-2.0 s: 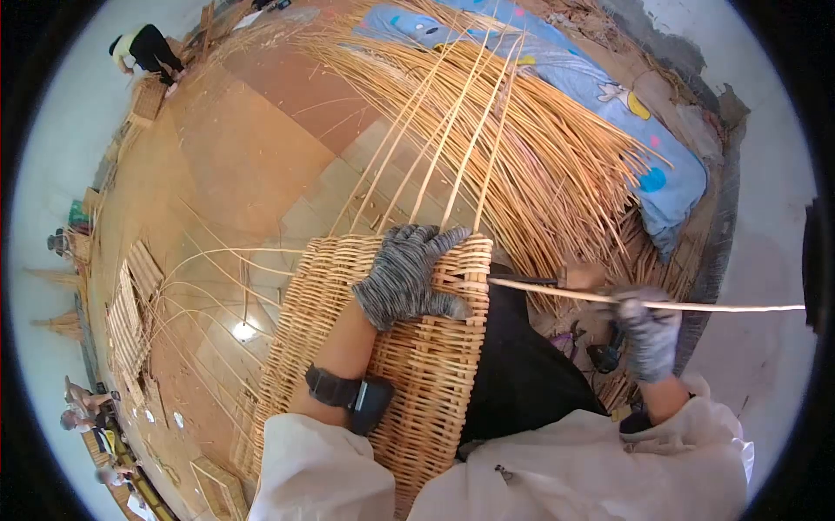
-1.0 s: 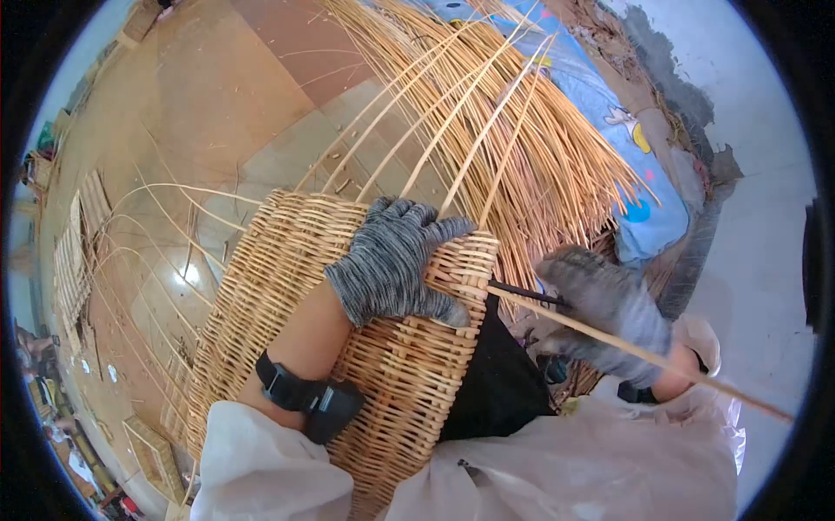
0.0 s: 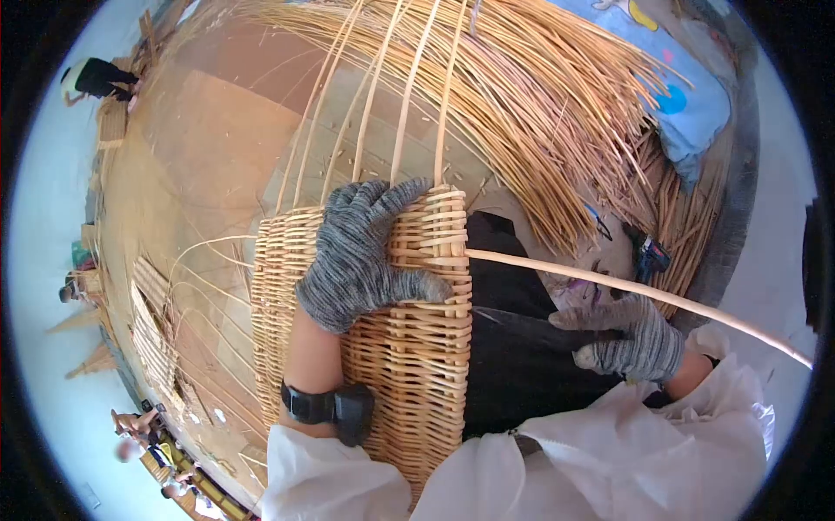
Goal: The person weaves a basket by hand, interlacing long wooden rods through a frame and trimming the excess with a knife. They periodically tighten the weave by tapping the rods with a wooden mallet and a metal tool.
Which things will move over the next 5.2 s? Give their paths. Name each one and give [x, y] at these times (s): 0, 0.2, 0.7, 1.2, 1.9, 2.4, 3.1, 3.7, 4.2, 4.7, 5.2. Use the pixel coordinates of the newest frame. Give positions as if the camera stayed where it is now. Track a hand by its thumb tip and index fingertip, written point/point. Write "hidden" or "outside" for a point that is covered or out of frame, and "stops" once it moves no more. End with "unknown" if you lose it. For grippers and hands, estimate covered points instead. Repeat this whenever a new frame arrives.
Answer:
metal awl with wooden handle: hidden hidden hidden hidden hidden hidden hidden hidden hidden [525, 296] [546, 299]
dark-bladed knife: [548, 333] [546, 339] [546, 336] [549, 334] [528, 298] [513, 292] [509, 264] [505, 271] [506, 269] hidden hidden
long pale willow rod: [646, 290] [646, 290] [646, 290] [646, 290] [646, 290] [646, 290] [646, 290] [646, 290] [646, 290] [690, 244] [666, 263]
left hand: [448, 298]/[422, 186] [444, 301]/[423, 193] [445, 298]/[422, 195] [446, 297]/[418, 196] [445, 273]/[413, 178] [437, 268]/[407, 180] [434, 261]/[403, 175] [432, 258]/[398, 175] [425, 249]/[391, 169] [435, 245]/[401, 165] [404, 296]/[363, 186]
right hand: [577, 373]/[555, 324] [575, 377]/[552, 331] [580, 374]/[550, 321] [587, 380]/[557, 324] [586, 319]/[542, 283] [550, 309]/[504, 281] [525, 271]/[525, 264] [529, 288]/[492, 262] [523, 298]/[484, 263] [560, 308]/[551, 290] [549, 251]/[524, 229]

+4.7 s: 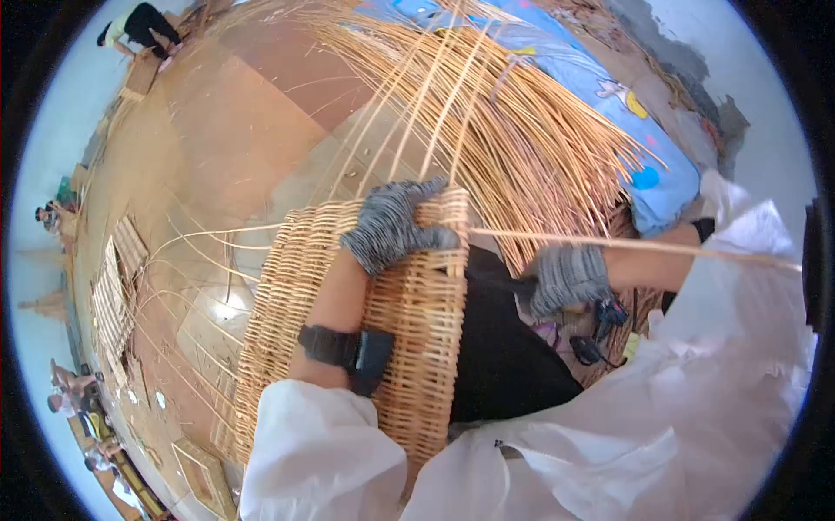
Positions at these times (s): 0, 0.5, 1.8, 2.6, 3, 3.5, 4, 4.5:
woven wicker basket panel: [357, 328] [357, 324] [349, 327] [347, 348] [339, 384] [340, 376] [340, 376] [354, 346]
metal awl with wooden handle: [519, 285] [537, 286] stops
small bunch of willow rods: hidden hidden hidden [754, 304] hidden [209, 212] [434, 114] [387, 129]
long pale willow rod: [637, 245] [620, 252] [640, 255] stops
long pale willow rod: hidden hidden hidden hidden hidden hidden [487, 90] [649, 351]
left hand: [454, 243]/[437, 182] [424, 277]/[408, 188] [437, 354]/[423, 272] [431, 343]/[417, 266] [264, 312]/[270, 242] [303, 329]/[298, 290] [449, 335]/[469, 315] [405, 202]/[405, 174]
right hand: [541, 307]/[533, 297] [532, 273]/[512, 257] [555, 203]/[558, 197] [803, 292]/[788, 288] unknown

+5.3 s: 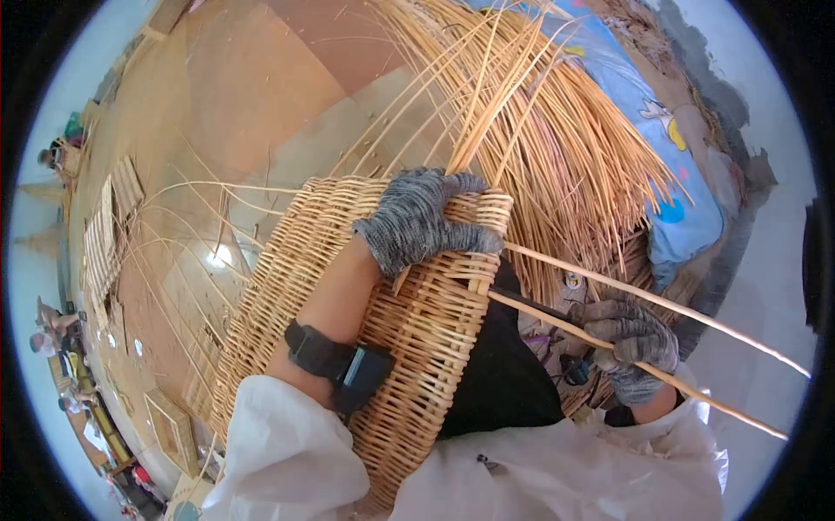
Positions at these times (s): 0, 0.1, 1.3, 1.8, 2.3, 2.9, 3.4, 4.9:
woven wicker basket panel: [363, 326] [362, 322] [368, 314] [372, 302] [371, 296] [360, 298] [362, 306] [363, 299]
dark-bladed knife: hidden hidden [549, 365] [541, 369] [552, 346] [528, 323] [534, 330] [517, 320]
small bunch of willow rods: [475, 137] [473, 137] [467, 134] [469, 139] [468, 137] [444, 127] stops
long pale willow rod: [639, 363] [635, 364] [640, 295] stops
left hand: [488, 252]/[473, 191] [489, 251]/[475, 189] [483, 252]/[483, 161] [488, 254]/[490, 160] [486, 248]/[487, 160] [471, 235]/[461, 156] [476, 241]/[468, 161] [475, 238]/[467, 161]
right hand: [591, 374]/[606, 356] [576, 366]/[588, 353] [570, 403]/[558, 353] [561, 406]/[552, 365] [575, 374]/[558, 336] [556, 333]/[533, 310] [560, 341]/[532, 319] [531, 339]/[516, 320]

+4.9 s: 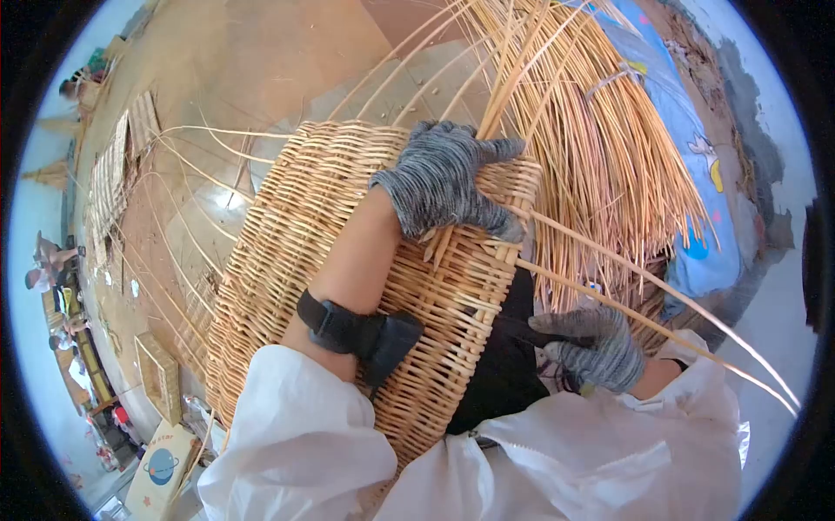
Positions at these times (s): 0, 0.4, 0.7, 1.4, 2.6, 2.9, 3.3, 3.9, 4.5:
woven wicker basket panel: [370, 284] [369, 283] [358, 306] [355, 430] [370, 325] [370, 315] [370, 310] [355, 325] [357, 316]
metal awl with wooden handle: hidden hidden [559, 363] [576, 327] [576, 327] [576, 327] [571, 314] [570, 303] [555, 301]
dark-bladed knife: [532, 333] [525, 351] hidden hidden hidden hidden hidden hidden hidden
small bunch of willow rods: [496, 111] [499, 112] [511, 104] [595, 226] [524, 150] [506, 147] [496, 150] [515, 117] [506, 122]
long pale willow rod: [676, 294] [676, 294] [702, 312] [692, 273] stops
long pale willow rod: [663, 331] [663, 331] [677, 335] [681, 328] stops
long pale willow rod: hidden hidden hidden [626, 174] [639, 398] [645, 390] [642, 374] [663, 377] [611, 369]
left hand: [506, 238]/[510, 149] [503, 238]/[509, 152] [528, 209]/[514, 149] [525, 412]/[546, 351] [472, 317]/[494, 237] [467, 326]/[493, 234] [477, 318]/[500, 228] [471, 310]/[493, 222] [470, 311]/[487, 217]
right hand: [543, 357]/[530, 332] [531, 370]/[523, 333] [548, 421]/[531, 407] [572, 284]/[550, 241] [634, 404]/[643, 405] [605, 396]/[619, 389] [594, 372]/[601, 359] [583, 358]/[602, 351] [565, 337]/[567, 311]

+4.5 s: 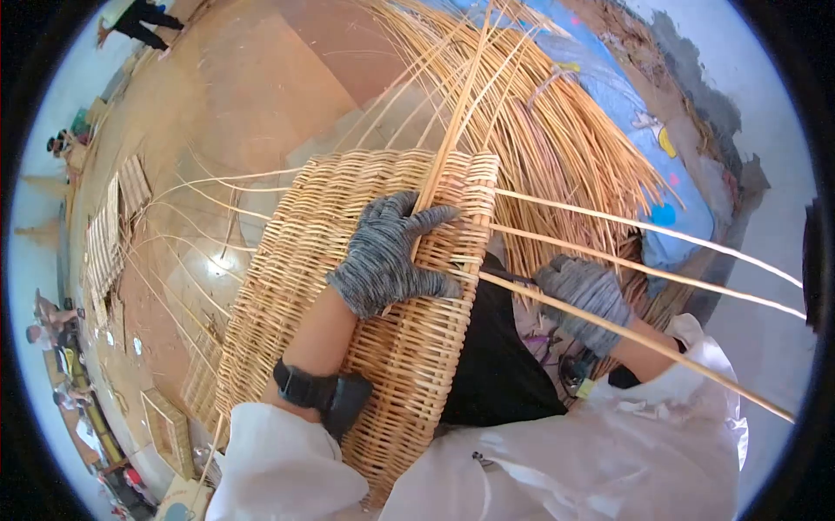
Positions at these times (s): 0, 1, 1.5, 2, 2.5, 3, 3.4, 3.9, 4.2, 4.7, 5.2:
woven wicker basket panel: [357, 310] [373, 303] [376, 301] [376, 298] [371, 283] [369, 281] [370, 284] [372, 287] [376, 284] [377, 280] [377, 277]
dark-bladed knife: hidden [516, 370] [511, 368] [506, 370] [520, 327] [513, 298] [506, 290] [514, 306] [502, 303] [502, 307] [497, 297]
small bunch of willow rods: [450, 137] [454, 192] [450, 196] [449, 201] [445, 180] [435, 176] [435, 176] [435, 177] [436, 177] [432, 180] [429, 179]
left hand: [451, 291]/[450, 212] [422, 389]/[429, 285] [423, 387]/[427, 285] [424, 390]/[425, 288] [435, 360]/[432, 261] [443, 355]/[430, 256] unknown
right hand: [541, 304]/[536, 280] [535, 401]/[523, 365] [527, 397]/[518, 362] [529, 401]/[514, 368] [544, 348]/[524, 317] [553, 322]/[529, 290] [549, 288]/[521, 279] [541, 318]/[515, 298] [527, 318]/[507, 301] [527, 322]/[504, 295] [523, 308]/[501, 294]

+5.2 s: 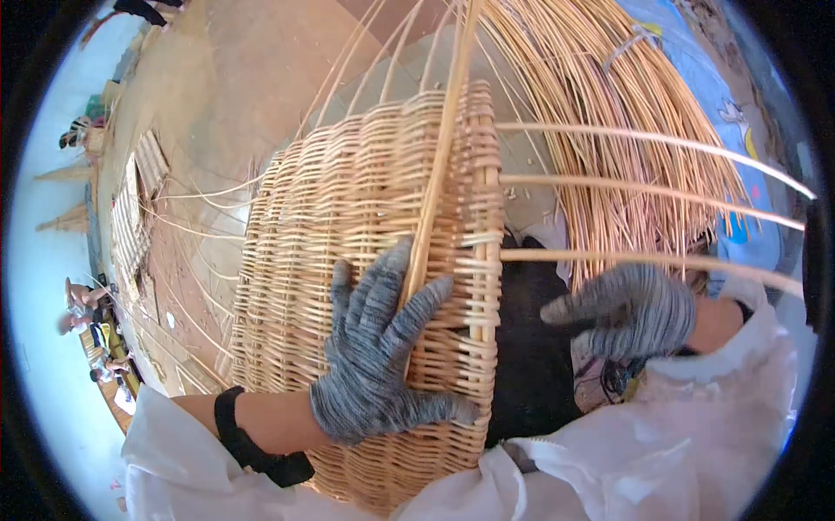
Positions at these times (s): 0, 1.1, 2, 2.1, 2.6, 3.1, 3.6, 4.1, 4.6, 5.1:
woven wicker basket panel: [368, 294] [359, 364] [365, 482] [365, 482] [376, 374] [375, 361] [375, 359] [376, 361] [376, 355] [386, 332]
metal awl with wooden handle: hidden [571, 308] [599, 382] [599, 382] [599, 382] [599, 382] [599, 382] [599, 382] [599, 382] [582, 364]
small bunch of willow rods: [445, 141] [453, 148] [626, 358] [674, 396] [489, 118] [553, 168] [531, 175] [528, 180] [524, 180] [509, 162]
long pale willow rod: [660, 138] [739, 152] [707, 180] stops
long pale willow rod: [658, 190] [734, 200] [699, 232] stops
long pale willow rod: [655, 259] [732, 281] [691, 303] stops
long pale willow rod: hidden hidden [739, 486] outside [651, 501] [672, 442] [677, 421] [672, 421] [668, 453] [664, 417]
left hand: [465, 417]/[444, 280] [464, 376]/[422, 264] [455, 510]/[462, 453] [478, 514]/[497, 483] [444, 323]/[467, 268] [469, 421]/[480, 288] [475, 415]/[490, 291] [475, 416]/[490, 296] [470, 421]/[490, 296] [467, 434]/[487, 288]
right hand: [576, 355]/[549, 321] [572, 328]/[579, 317] outside/[637, 482] outside/[640, 520] [639, 493]/[656, 484] [677, 447]/[681, 438] [679, 423]/[679, 418] [686, 421]/[687, 416] [642, 459]/[659, 440] [621, 426]/[612, 420]

